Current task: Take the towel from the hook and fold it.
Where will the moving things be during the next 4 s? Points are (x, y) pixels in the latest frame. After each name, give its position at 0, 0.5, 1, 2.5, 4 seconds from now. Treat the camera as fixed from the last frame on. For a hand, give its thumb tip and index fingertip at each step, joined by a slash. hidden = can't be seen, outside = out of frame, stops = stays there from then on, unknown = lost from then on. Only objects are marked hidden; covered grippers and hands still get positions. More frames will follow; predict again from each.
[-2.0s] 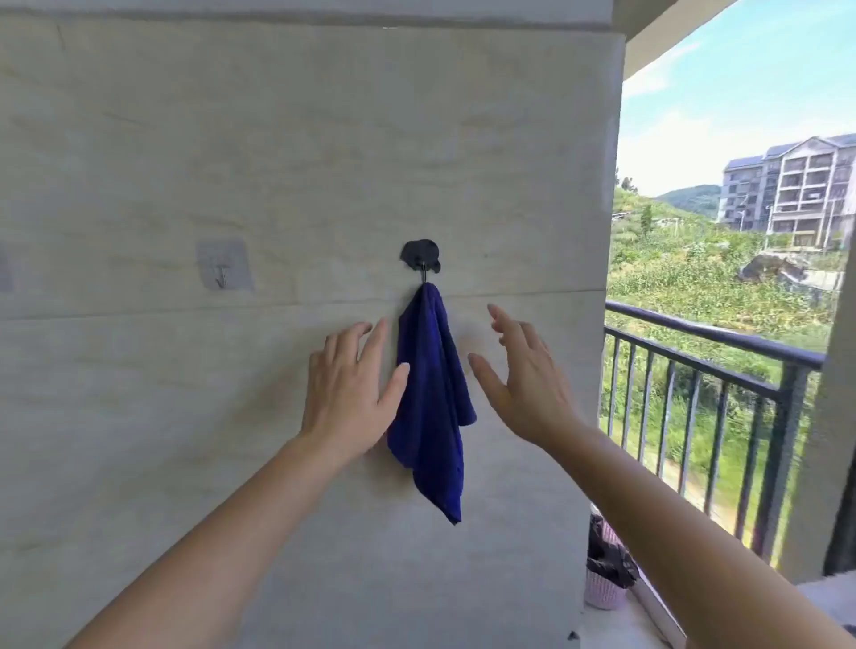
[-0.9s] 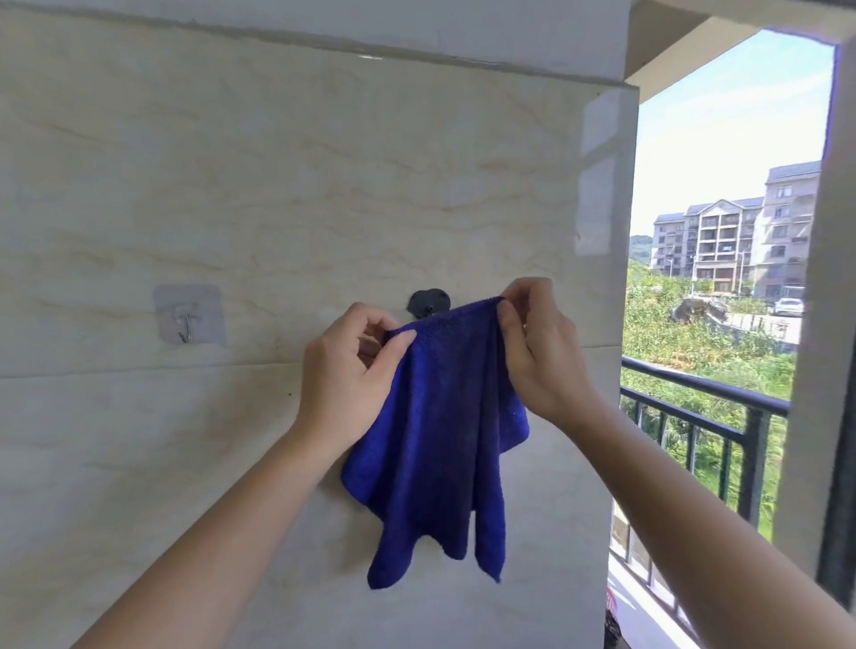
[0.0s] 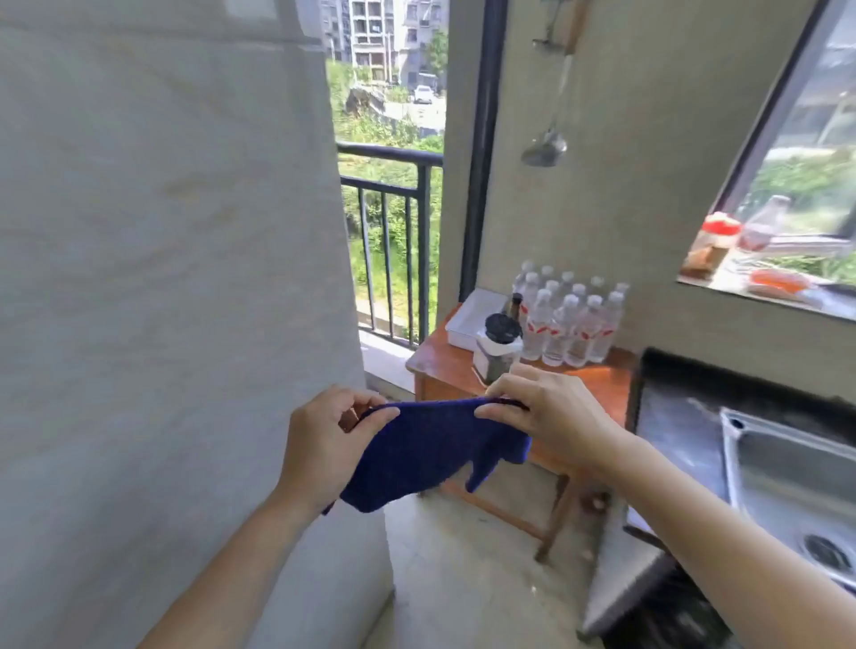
blue towel: (425, 444) outside outside hidden hidden
left hand: (390, 413)/(388, 413) outside outside unknown
right hand: (482, 407)/(484, 400) outside unknown

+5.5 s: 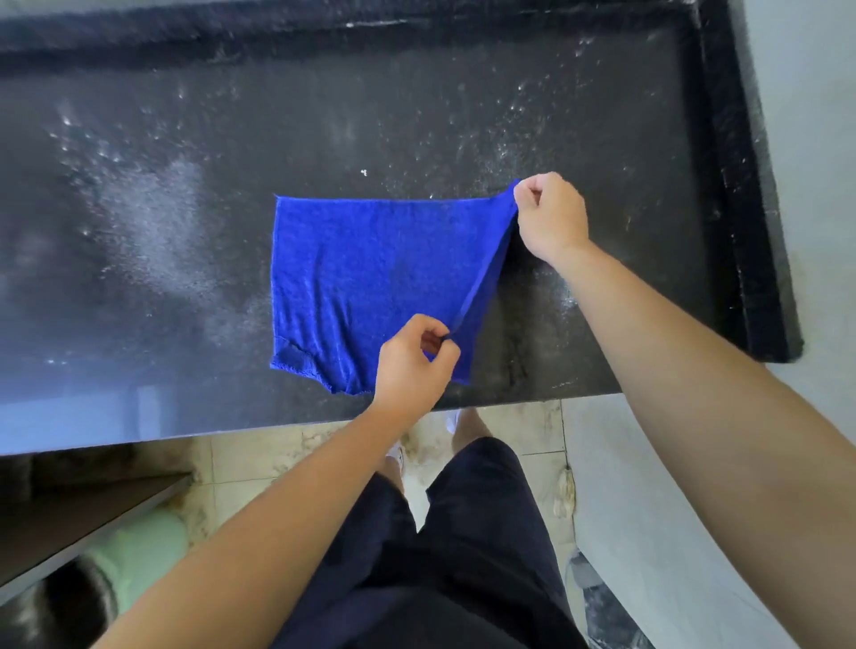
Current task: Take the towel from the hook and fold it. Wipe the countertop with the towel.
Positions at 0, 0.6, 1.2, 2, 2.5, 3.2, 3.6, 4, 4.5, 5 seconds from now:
blue towel: (385, 288) (332, 305) (323, 316) (316, 271) (393, 328) (384, 332) (358, 340) (365, 343) (713, 326) (591, 342)
left hand: (445, 342)/(446, 340) (255, 378)/(258, 380) (270, 379)/(253, 385) (280, 303)/(268, 278) (336, 379)/(346, 353) (349, 366)/(334, 302) (308, 372)/(305, 313) (304, 365)/(303, 311) (462, 337)/(468, 283) (481, 326)/(476, 283)
right hand: (529, 196)/(515, 212) (316, 242)/(316, 223) (380, 391)/(391, 389) (377, 270)/(391, 286) (454, 340)/(454, 326) (428, 318)/(433, 307) (370, 329)/(377, 311) (367, 335)/(372, 334) (690, 354)/(701, 337) (559, 332)/(607, 305)

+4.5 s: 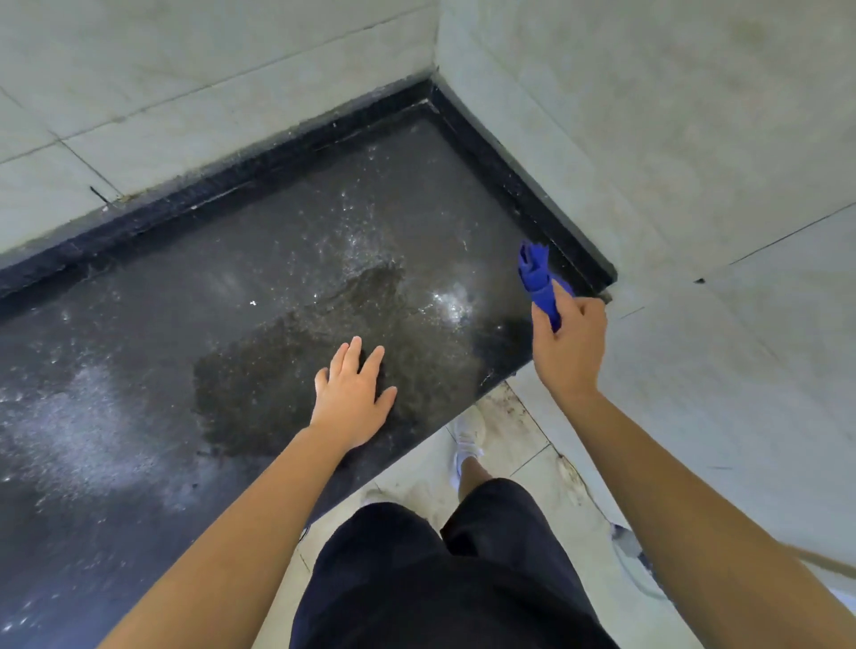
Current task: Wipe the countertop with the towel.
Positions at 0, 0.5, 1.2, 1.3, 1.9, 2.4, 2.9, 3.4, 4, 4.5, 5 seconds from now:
blue towel: (540, 284) (489, 338) (473, 349) (496, 348) (422, 331) (505, 242) (558, 303) (536, 287) (405, 351) (406, 284) (418, 276)
left hand: (392, 383)/(376, 342) (404, 369)/(385, 340) (403, 372)/(381, 342) (405, 373)/(382, 342) (370, 346)/(348, 328) (454, 316)/(434, 284) (455, 316)/(434, 284) (455, 315)/(436, 285) (328, 373)/(309, 354) (319, 346)/(312, 350) (320, 308)/(288, 291)
right hand: (539, 308)/(540, 295) (462, 343)/(485, 307) (459, 366)/(468, 326) (483, 366)/(491, 326) (410, 354)/(409, 308) (486, 243)/(503, 220) (537, 319)/(556, 283) (511, 295)/(534, 266) (394, 380)/(392, 335) (385, 304)/(394, 262) (410, 300)/(403, 262)

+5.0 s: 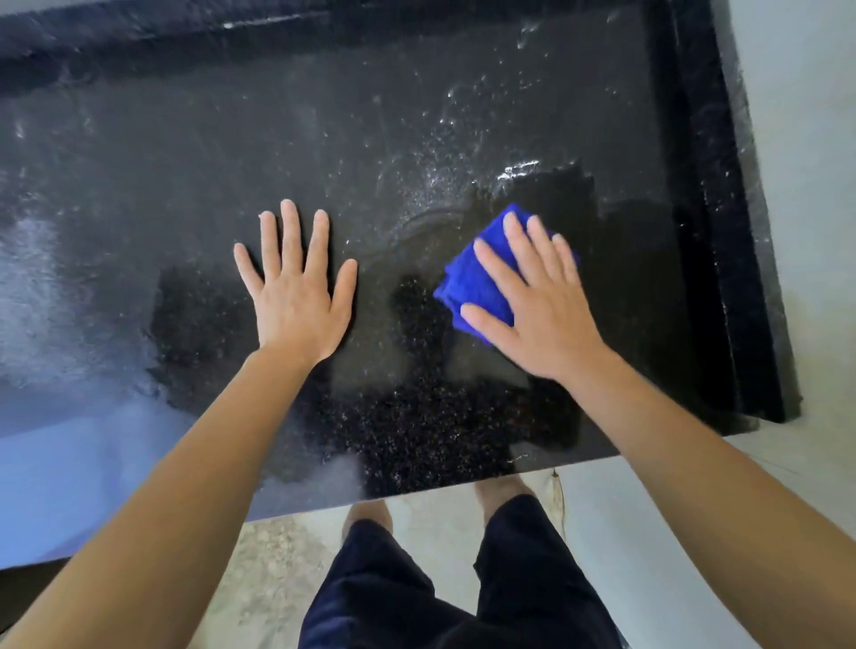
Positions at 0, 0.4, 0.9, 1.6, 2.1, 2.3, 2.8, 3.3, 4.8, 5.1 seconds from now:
blue towel: (499, 274) (404, 147) (408, 81) (518, 44) (601, 219) (640, 170) (648, 214) (611, 31) (544, 28) (209, 75)
left hand: (345, 262)/(314, 216) (339, 259)/(312, 217) (341, 261)/(312, 217) (341, 261)/(312, 217) (353, 263)/(310, 218) (357, 264)/(312, 217) (453, 170)/(421, 103) (461, 156)/(425, 97) (332, 131)/(321, 98) (113, 196)/(82, 157)
right hand: (472, 304)/(488, 242) (372, 181)/(392, 121) (370, 103)/(393, 45) (470, 44)/(525, 3) (566, 239)/(592, 188) (599, 171)/(645, 133) (606, 221)/(653, 179) (572, 42)/outside (501, 41)/outside (174, 105)/(199, 45)

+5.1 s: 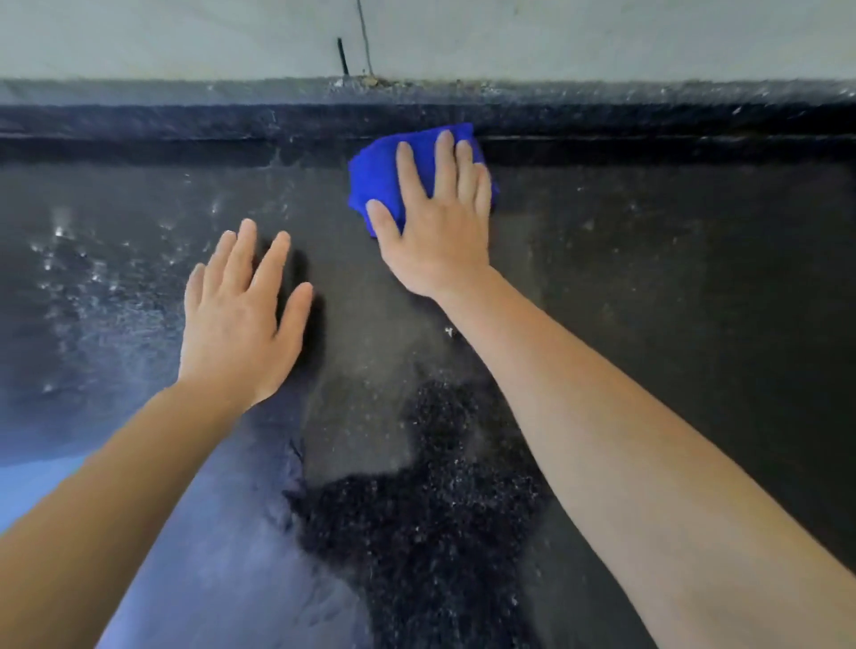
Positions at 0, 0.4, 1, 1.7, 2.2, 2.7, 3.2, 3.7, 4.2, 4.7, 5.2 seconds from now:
blue towel: (419, 181) (561, 188) (443, 180) (586, 236) (505, 618) (179, 577) outside (35, 553) (385, 530) (213, 295) (339, 255)
left hand: (300, 290)/(273, 243) (317, 311)/(272, 260) (303, 304)/(272, 259) (306, 303)/(274, 260) (240, 528)/(208, 480) outside outside/(66, 642) outside (86, 527)/(32, 498) (87, 524)/(37, 495) (115, 514)/(40, 492)
right hand: (380, 205)/(414, 152) (526, 214)/(561, 162) (412, 210)/(434, 153) (549, 272)/(578, 212) outside/(471, 604) (187, 645)/(154, 563) outside/(290, 646) (40, 623)/(20, 540) (377, 589)/(361, 501) (190, 347)/(208, 275) (314, 287)/(337, 219)

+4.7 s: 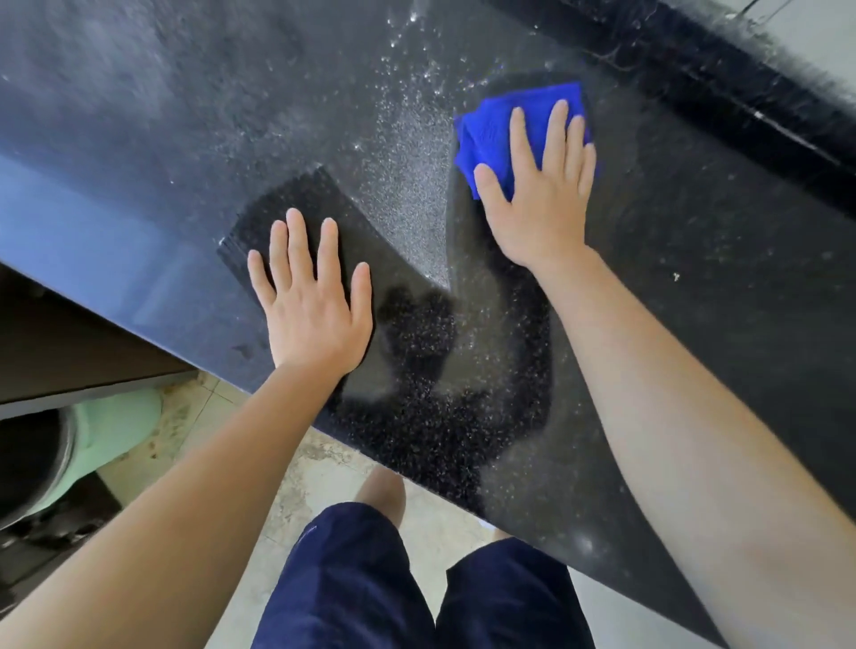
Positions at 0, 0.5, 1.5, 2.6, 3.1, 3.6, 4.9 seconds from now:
blue towel: (523, 142) (634, 166) (507, 103) (361, 351) (383, 416) (204, 187) (297, 181)
left hand: (355, 265)/(319, 223) (368, 270)/(319, 222) (360, 262)/(323, 219) (213, 290)/(205, 243) (160, 322)/(134, 270) (155, 321)/(132, 265) (165, 258)/(142, 233)
right hand: (483, 175)/(519, 124) (601, 181)/(646, 135) (483, 133)/(506, 78) (319, 384)/(343, 324) (349, 451)/(371, 394) (170, 219)/(194, 157) (271, 223)/(289, 163)

